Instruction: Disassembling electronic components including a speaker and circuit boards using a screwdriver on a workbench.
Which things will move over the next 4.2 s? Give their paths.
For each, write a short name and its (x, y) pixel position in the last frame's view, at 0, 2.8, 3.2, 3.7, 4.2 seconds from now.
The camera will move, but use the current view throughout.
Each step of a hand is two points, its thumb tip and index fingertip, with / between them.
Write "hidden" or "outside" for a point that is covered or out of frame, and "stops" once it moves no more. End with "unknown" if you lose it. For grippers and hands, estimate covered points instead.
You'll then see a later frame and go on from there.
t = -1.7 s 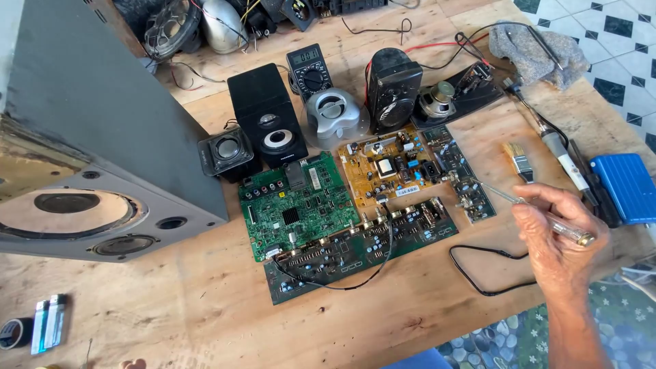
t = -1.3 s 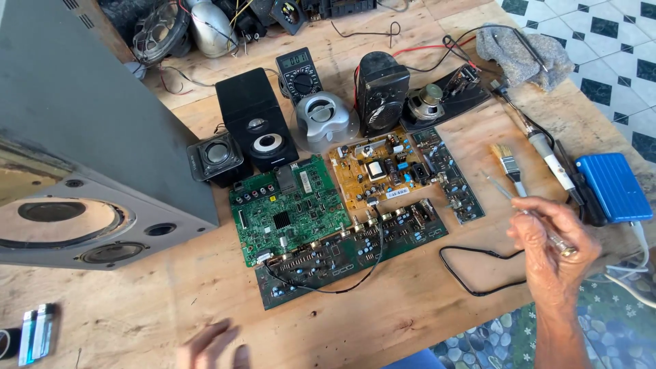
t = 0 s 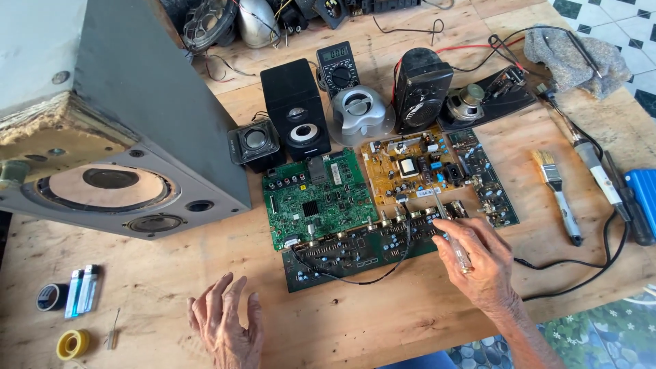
clear-handled tester screwdriver: (452, 234) (508, 170) (508, 170) (508, 170) hidden
black speaker panel with driver and small circuit board: (486, 99) (486, 99) (487, 100) (501, 89) (515, 108)
left hand: (253, 296)/(245, 280) (306, 292)/(331, 298) (353, 321)/(357, 318) (356, 314)/(354, 311) (367, 294)/(361, 245)
right hand: (435, 235)/(437, 222) (407, 231)/(396, 228) (462, 103)/(470, 84) (479, 105)/(482, 81) (504, 145)/(496, 116)

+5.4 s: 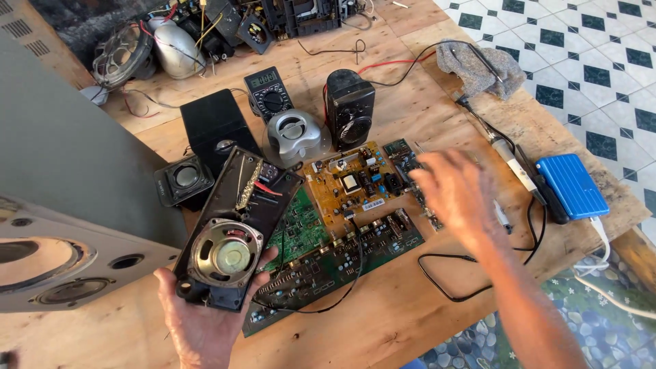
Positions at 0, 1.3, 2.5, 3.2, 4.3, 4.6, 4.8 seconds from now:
clear-handled tester screwdriver: hidden (339, 144) (301, 139) (301, 157) (259, 251) (254, 242) (253, 262)
black speaker panel with driver and small circuit board: (239, 228) (292, 269) (285, 268) (292, 268) (245, 229) (247, 235) (260, 234)
left hand: (160, 270)/(224, 229) (222, 281)/(284, 255) (212, 280)/(282, 248) (226, 274)/(287, 252) (169, 262)/(255, 225) (182, 256)/(256, 228) (192, 256)/(254, 225)
right hand: (413, 175)/(414, 163) (331, 181)/(314, 188) (300, 175)/(295, 176) (302, 183)/(297, 187) (239, 267)/(240, 258) (240, 266)/(251, 245) (233, 291)/(242, 263)

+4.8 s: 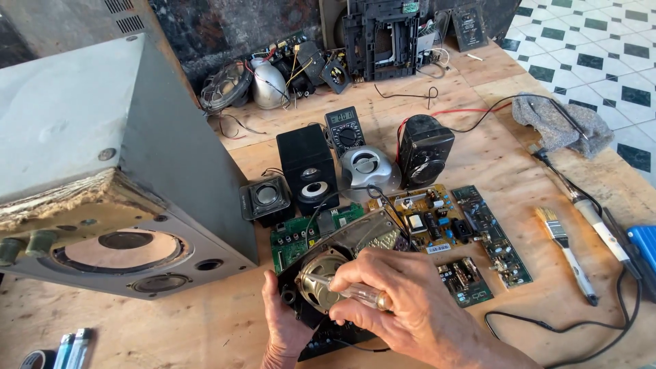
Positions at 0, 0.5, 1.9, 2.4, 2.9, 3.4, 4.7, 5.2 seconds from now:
clear-handled tester screwdriver: (345, 288) (346, 296) (344, 297) (344, 291) (342, 299) (340, 317) (349, 319) (343, 323)
left hand: (268, 270)/(322, 251) (269, 276)/(332, 256) (273, 276)/(337, 254) (265, 286)/(343, 271) (271, 279)/(332, 262) (265, 286)/(312, 255) (269, 289)/(330, 262) (272, 291)/(317, 266)
right hand: (327, 312)/(339, 287) (333, 302)/(339, 297) (335, 303)/(343, 296) (328, 292)/(347, 291) (342, 304)/(352, 294) (357, 328)/(370, 333) (371, 330)/(367, 323) (373, 330)/(365, 325)

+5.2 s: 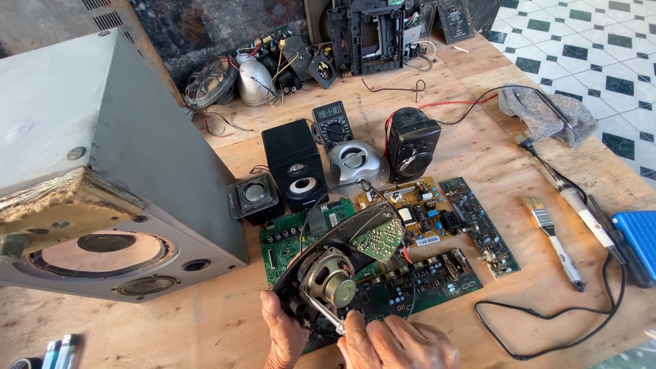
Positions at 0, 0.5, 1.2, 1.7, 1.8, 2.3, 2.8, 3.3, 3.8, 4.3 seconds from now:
clear-handled tester screwdriver: (334, 321) (332, 317) (324, 312) (323, 312) (326, 309) (324, 312) (329, 311) (330, 314) (347, 295) (351, 269)
black speaker panel with driver and small circuit board: (340, 261) (339, 260) (327, 252) (324, 249) (323, 247) (316, 248) (323, 249) (325, 253) (335, 250) (345, 219)
left hand: (264, 290)/(309, 264) (260, 285)/(309, 259) (252, 283)/(300, 255) (253, 287)/(298, 259) (254, 288)/(298, 258) (251, 294)/(294, 264) (253, 292)/(293, 256) (249, 299)/(294, 260) (254, 287)/(308, 238) (270, 248)/(311, 220)
right hand: (365, 327)/(357, 322) (347, 315)/(355, 331) (331, 324)/(335, 305) (335, 320)/(338, 319) (337, 317)/(342, 316) (337, 318)/(353, 328) (334, 313)/(352, 308) (341, 322)/(346, 300) (353, 301)/(372, 307) (370, 279)/(356, 254)

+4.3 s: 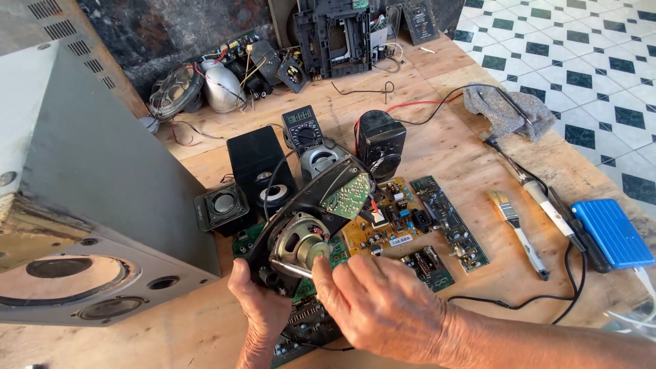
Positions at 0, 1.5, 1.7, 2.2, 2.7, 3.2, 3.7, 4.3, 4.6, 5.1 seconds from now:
clear-handled tester screwdriver: (314, 276) (381, 267) (384, 273) (382, 270) (382, 260) (369, 258) (379, 276) (382, 273) (378, 266) (377, 263)
black speaker panel with driver and small circuit board: (315, 223) (374, 206) (375, 209) (371, 210) (376, 212) (369, 211) (368, 213) (370, 216) (365, 214) (362, 208)
left hand: (237, 259)/(281, 227) (306, 242)/(337, 224) (313, 248)/(328, 232) (315, 246)/(337, 228) (310, 241)/(342, 222) (307, 239)/(339, 218) (302, 246)/(333, 206) (308, 247)/(339, 221) (302, 246)/(331, 218) (301, 243)/(332, 213)
right hand: (332, 284)/(319, 260) (392, 282)/(403, 281) (394, 287)/(404, 286) (407, 289)/(402, 271) (400, 264)/(392, 238) (381, 272)/(363, 251) (388, 291)/(386, 277) (387, 276)/(399, 297) (380, 275)/(391, 267) (373, 275)/(388, 252)

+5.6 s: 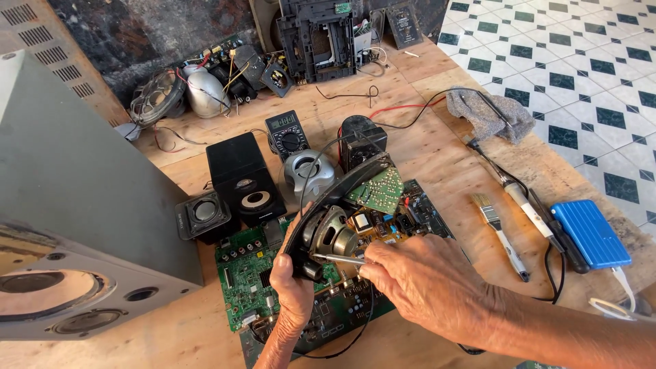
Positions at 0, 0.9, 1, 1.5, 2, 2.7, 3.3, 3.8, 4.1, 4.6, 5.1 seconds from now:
clear-handled tester screwdriver: (363, 261) (352, 260) (349, 259) (353, 261) (350, 264) (351, 266) (359, 271) (357, 263) (347, 258) (362, 243) (307, 269)
black speaker panel with driver and small circuit board: (341, 214) (344, 215) (344, 214) (342, 216) (349, 218) (354, 222) (354, 221) (358, 213) (358, 212) (369, 218) (382, 213)
left hand: (283, 252)/(309, 209) (284, 248)/(314, 222) (284, 247)/(317, 223) (280, 247)/(313, 228) (283, 247)/(320, 229) (287, 251)/(325, 233) (287, 251)/(326, 234) (288, 246)/(326, 226) (285, 245)/(323, 223) (300, 249)/(342, 229) (302, 256)/(336, 244)
right hand: (367, 270)/(386, 274) (357, 268)/(358, 246) (358, 272)/(354, 249) (356, 263)/(363, 252) (359, 270)/(360, 255) (375, 265)/(366, 265) (368, 276)/(374, 265) (369, 271)/(376, 279) (365, 256)/(372, 271) (365, 254)/(383, 247) (343, 250)/(340, 259)

